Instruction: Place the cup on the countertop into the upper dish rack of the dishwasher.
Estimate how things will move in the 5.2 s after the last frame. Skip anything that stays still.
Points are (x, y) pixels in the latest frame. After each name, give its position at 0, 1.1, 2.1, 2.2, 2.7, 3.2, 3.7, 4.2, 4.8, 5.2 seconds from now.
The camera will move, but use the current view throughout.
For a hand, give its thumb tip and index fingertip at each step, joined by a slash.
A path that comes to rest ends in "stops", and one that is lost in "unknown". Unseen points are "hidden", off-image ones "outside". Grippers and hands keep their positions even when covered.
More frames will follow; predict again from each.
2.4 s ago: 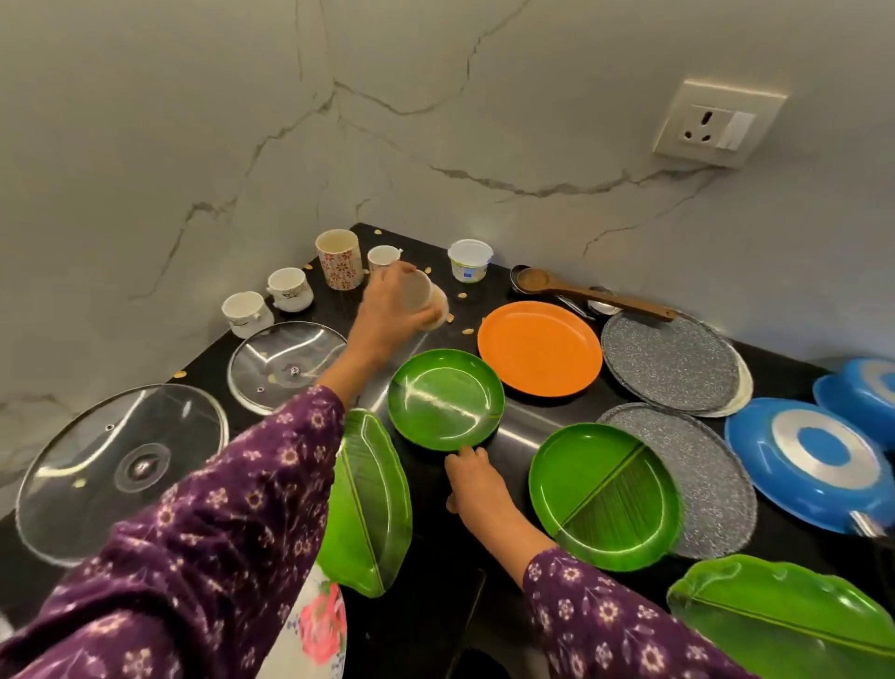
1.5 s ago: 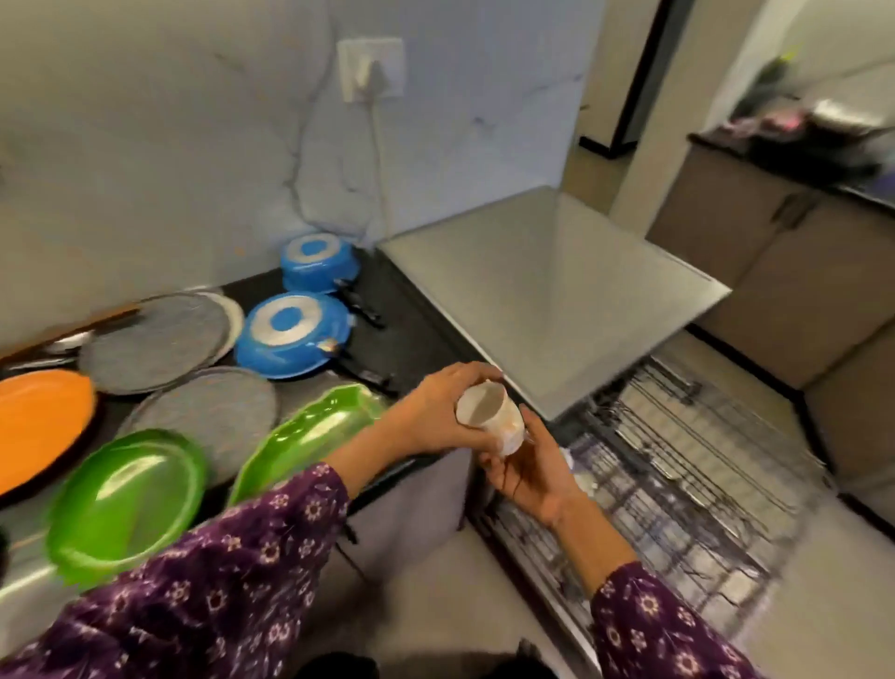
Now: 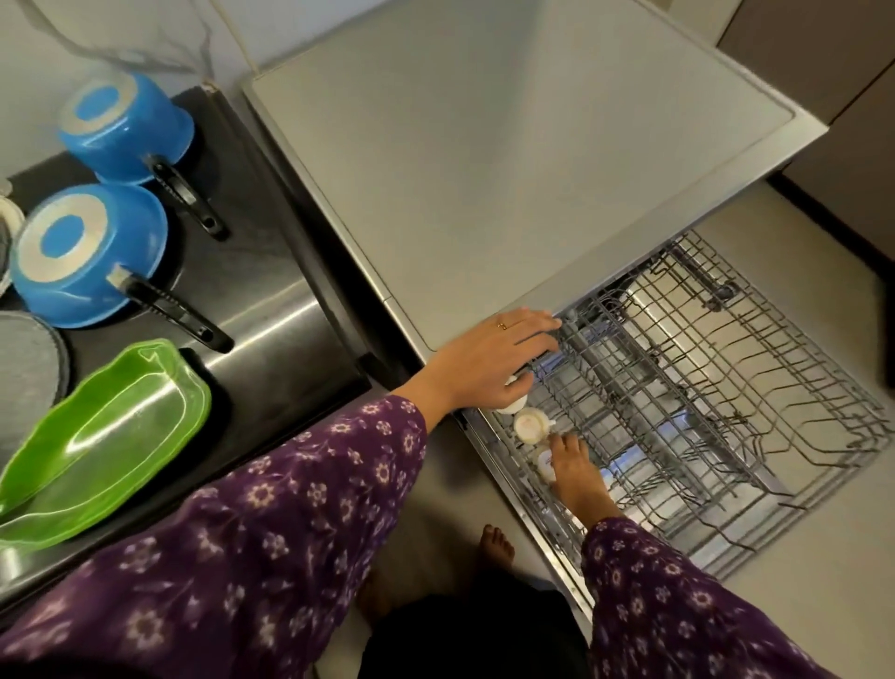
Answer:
small white teacup: outside outside outside outside outside outside outside outside outside (381, 577)
left hand: (531, 367)/(552, 343) outside outside outside outside outside outside outside outside (339, 588)/(332, 446)
right hand: (556, 483)/(552, 432) (2, 563)/(21, 555) outside outside outside outside outside outside outside (436, 520)/(406, 511)

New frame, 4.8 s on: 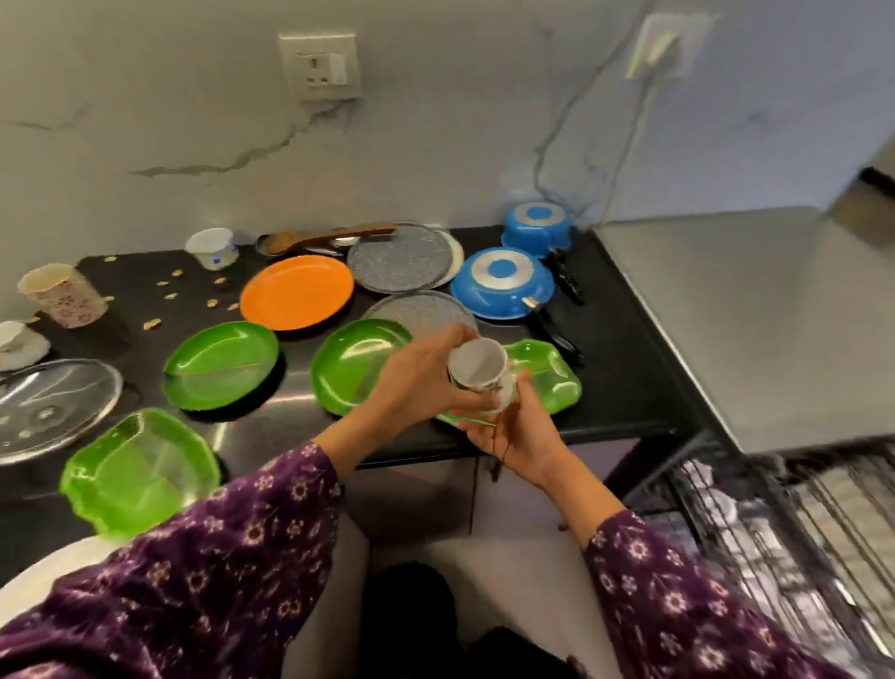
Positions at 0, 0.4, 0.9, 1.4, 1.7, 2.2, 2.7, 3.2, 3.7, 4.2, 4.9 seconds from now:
small white teacup: (481, 374) (751, 516) (856, 635) (787, 637) (774, 636) (783, 630) (791, 636) stops
small white teacup: (17, 344) (17, 344) (17, 344) (17, 344) (17, 344) (17, 344) (17, 344) (17, 344) (17, 344) (17, 344) outside
left hand: (501, 401)/(481, 344) (753, 515)/(740, 434) (817, 485)/(822, 471) (813, 495)/(806, 486) (815, 494)/(810, 487) (823, 492)/(813, 492) (635, 435)/(633, 427) (210, 466)/(213, 456) (20, 535)/(23, 519) (28, 518)/(30, 511) (22, 513)/(26, 505)
right hand: (520, 369)/(467, 385) (797, 515)/(759, 505) (866, 657)/(876, 615) (813, 661)/(794, 606) (796, 660)/(784, 611) (818, 631)/(803, 600) (617, 482)/(619, 490) (285, 413)/(281, 409) (119, 399)/(111, 387) outside outside

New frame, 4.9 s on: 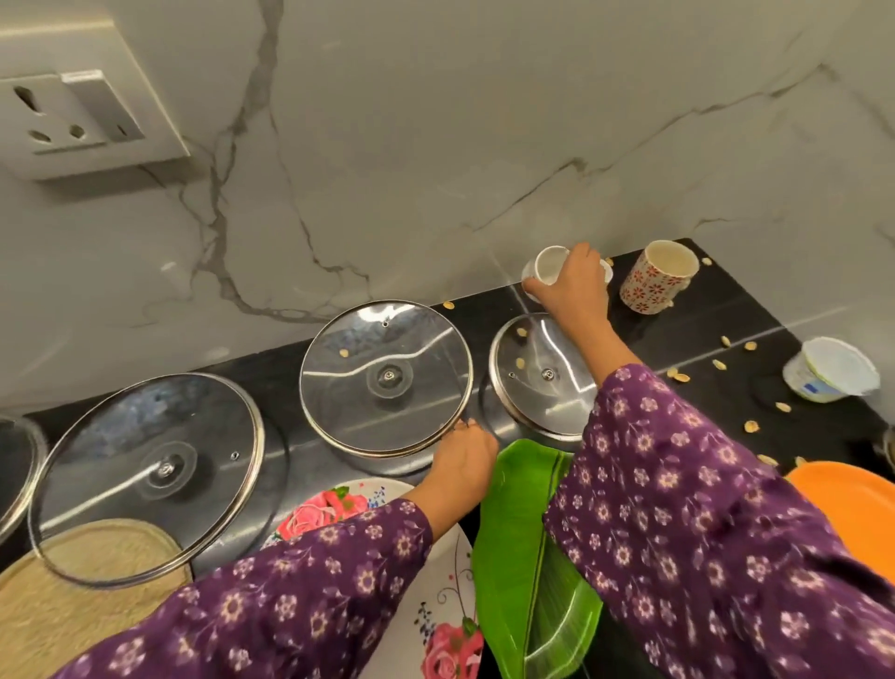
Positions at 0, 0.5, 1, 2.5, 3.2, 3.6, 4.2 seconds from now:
small white teacup: (557, 267) (705, 468) hidden outside outside outside outside
left hand: (464, 442)/(469, 428) (475, 469)/(477, 453) outside unknown
right hand: (526, 277)/(569, 256) (675, 509)/(750, 452) unknown

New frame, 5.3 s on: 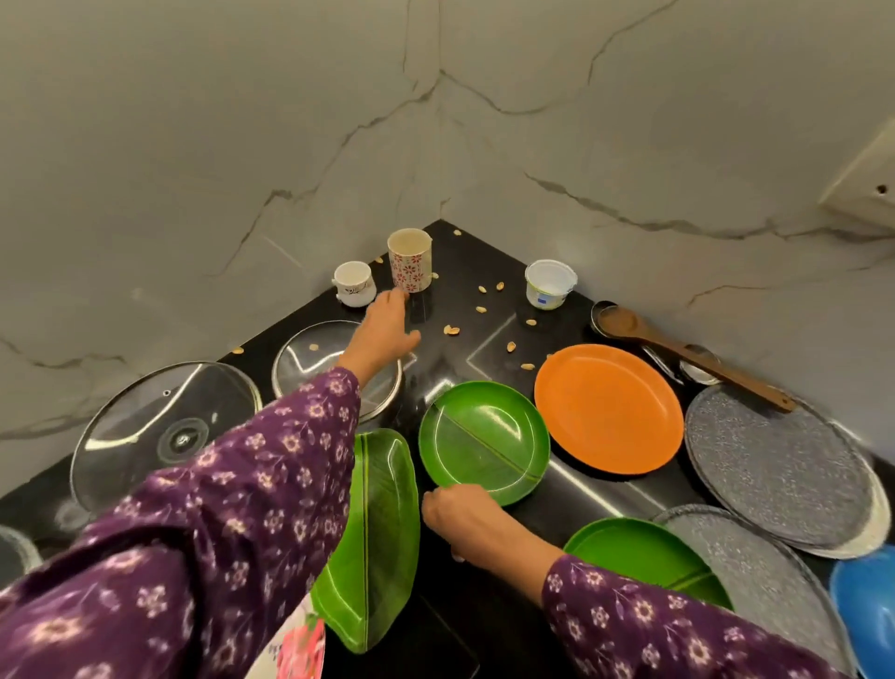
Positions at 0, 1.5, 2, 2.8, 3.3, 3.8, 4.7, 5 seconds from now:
small white teacup: (354, 283) (416, 292) (556, 510) outside hidden hidden outside outside
left hand: (416, 333)/(403, 299) (437, 310)/(414, 268) (578, 562)/(563, 444) outside unknown
right hand: (466, 527)/(447, 516) (464, 528)/(442, 505) (623, 551)/(551, 551) outside unknown

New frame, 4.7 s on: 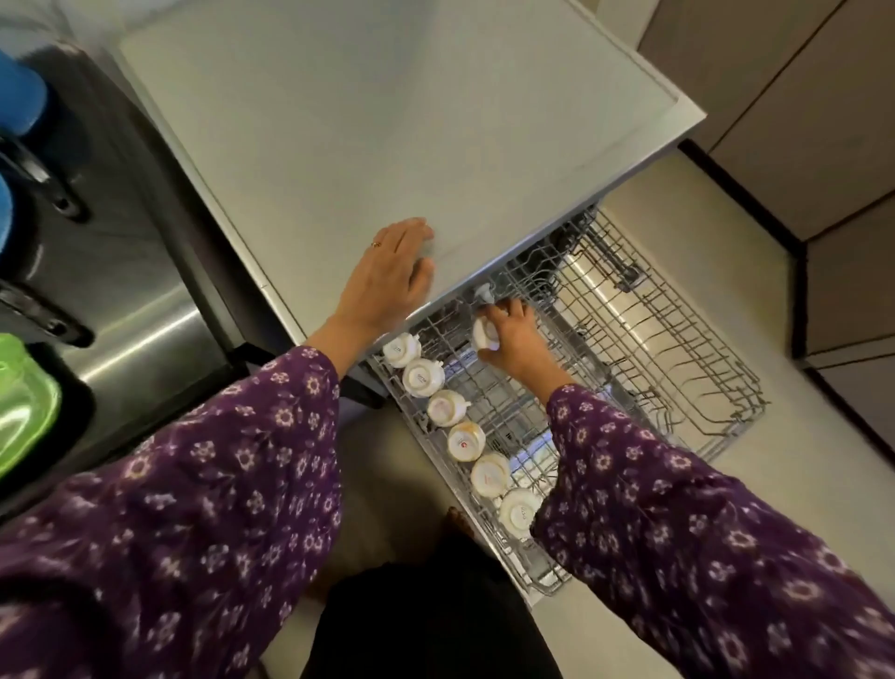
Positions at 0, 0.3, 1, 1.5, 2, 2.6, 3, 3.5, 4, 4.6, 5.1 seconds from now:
small white teacup: (487, 333) (450, 327) (446, 336) (454, 329) stops
left hand: (424, 260)/(426, 241) (426, 258)/(429, 240) (428, 254)/(431, 241) (404, 287)/(404, 269) outside outside outside outside outside outside outside
right hand: (482, 355)/(482, 309) (446, 341)/(446, 296) (440, 351)/(448, 311) (391, 394)/(388, 364) outside outside outside outside outside outside outside

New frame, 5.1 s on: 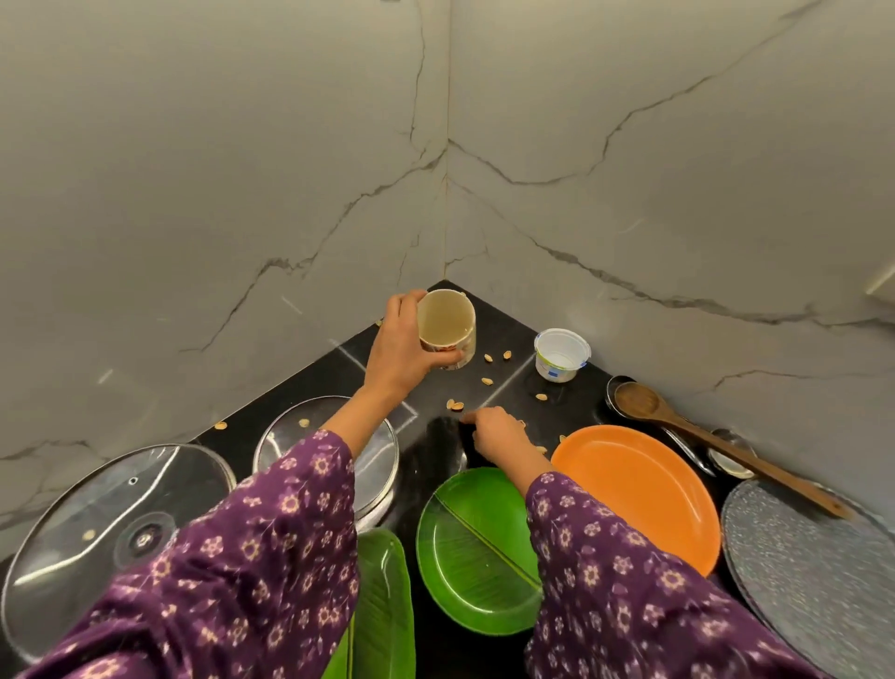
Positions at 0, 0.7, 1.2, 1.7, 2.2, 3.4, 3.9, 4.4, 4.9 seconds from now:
cream mug with red flowers: (446, 328) outside hidden hidden hidden hidden hidden hidden hidden
left hand: (465, 353)/(428, 295) outside unknown
right hand: (482, 432)/(462, 420) outside unknown

